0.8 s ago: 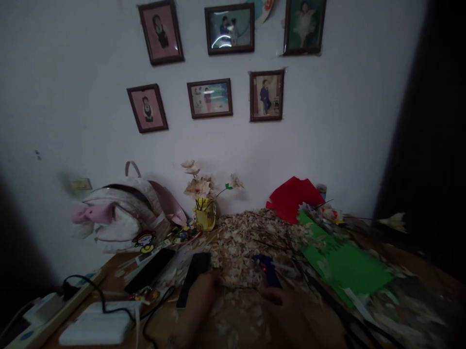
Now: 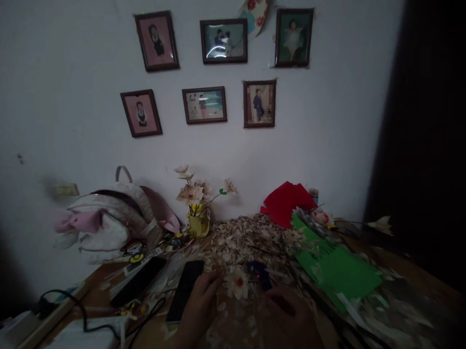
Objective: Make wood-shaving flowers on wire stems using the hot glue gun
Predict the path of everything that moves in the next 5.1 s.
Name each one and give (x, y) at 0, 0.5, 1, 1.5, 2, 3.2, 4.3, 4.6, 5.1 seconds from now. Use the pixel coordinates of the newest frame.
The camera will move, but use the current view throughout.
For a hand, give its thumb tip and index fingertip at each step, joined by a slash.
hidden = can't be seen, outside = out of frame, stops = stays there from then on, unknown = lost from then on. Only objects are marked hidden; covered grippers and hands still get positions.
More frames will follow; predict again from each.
wood-shaving flower with red center on wire stem: (238, 283) (253, 305) stops
left hand: (213, 290)/(225, 282) (225, 306)/(240, 299) (226, 305)/(240, 299) (226, 305)/(240, 300) (227, 305)/(240, 299) (225, 306)/(239, 299) (232, 308)/(243, 301) (229, 307)/(241, 301) (228, 306)/(242, 300)

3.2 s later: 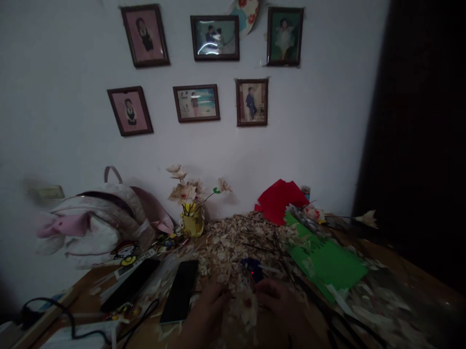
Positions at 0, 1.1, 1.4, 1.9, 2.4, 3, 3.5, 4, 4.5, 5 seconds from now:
blue hot glue gun: (254, 269) (254, 269) (254, 269) (254, 269) (254, 269) (254, 269) (254, 269) (254, 269) (256, 273) (276, 261)
wood-shaving flower with red center on wire stem: (247, 302) (248, 306) (248, 306) (248, 304) (244, 290) (250, 302) (249, 301) (247, 296) (232, 277) (229, 273)
left hand: (219, 304)/(233, 297) (226, 306)/(237, 298) (223, 305)/(235, 298) (222, 304)/(236, 298) (221, 294)/(232, 290) (220, 305)/(236, 298) (221, 303)/(235, 296) (222, 298)/(233, 294) (221, 285)/(222, 288) (218, 283)/(220, 284)
right hand: (256, 294)/(254, 290) (258, 300)/(259, 298) (258, 295)/(260, 295) (256, 297)/(258, 294) (262, 280)/(261, 282) (261, 288)/(258, 294) (262, 285)/(258, 293) (265, 279)/(261, 285) (256, 283)/(259, 272) (271, 271)/(271, 268)

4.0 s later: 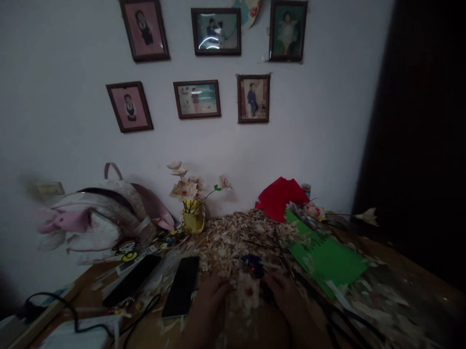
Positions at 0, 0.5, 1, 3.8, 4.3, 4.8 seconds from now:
blue hot glue gun: (254, 266) (257, 269) (277, 258) hidden hidden (280, 266)
wood-shaving flower with red center on wire stem: (248, 292) (233, 273) (231, 269) stops
left hand: (223, 293)/(234, 290) (223, 281)/(223, 284) stops
right hand: (266, 276)/(261, 281) (256, 279)/(259, 268) (272, 268)/(272, 265) unknown

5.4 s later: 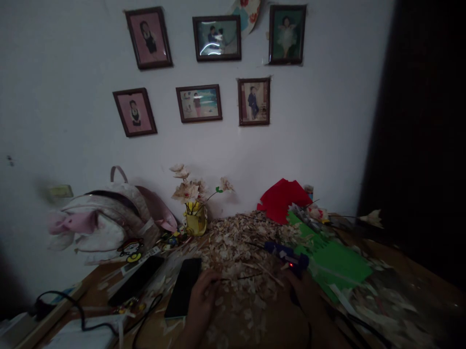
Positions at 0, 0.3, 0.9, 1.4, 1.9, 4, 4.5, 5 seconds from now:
blue hot glue gun: (291, 257) (270, 269) (265, 273) (261, 270) stops
wood-shaving flower with red center on wire stem: (233, 270) (236, 279) (243, 287) (244, 288) (247, 292) (248, 298) stops
left hand: (221, 280)/(223, 282) (222, 281)/(226, 282) (223, 285)/(230, 286) (222, 287)/(229, 287) (222, 291)/(231, 290) (223, 295)/(235, 293) stops
right hand: (281, 267)/(278, 268) (270, 281)/(268, 272) (270, 285)/(268, 268) (300, 278)/(305, 262) (274, 295)/(267, 288) (271, 309)/(264, 292) unknown

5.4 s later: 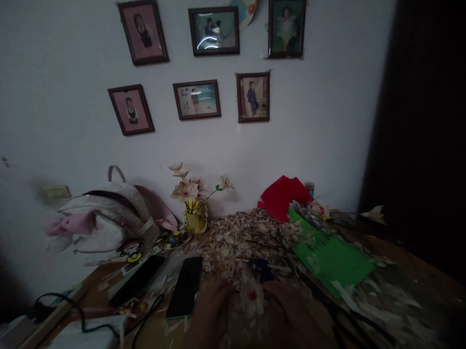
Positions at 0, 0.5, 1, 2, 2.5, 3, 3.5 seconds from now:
right hand: (277, 313)/(266, 290) (280, 315)/(266, 290) (267, 277)/(262, 283) (265, 285)/(262, 291) stops

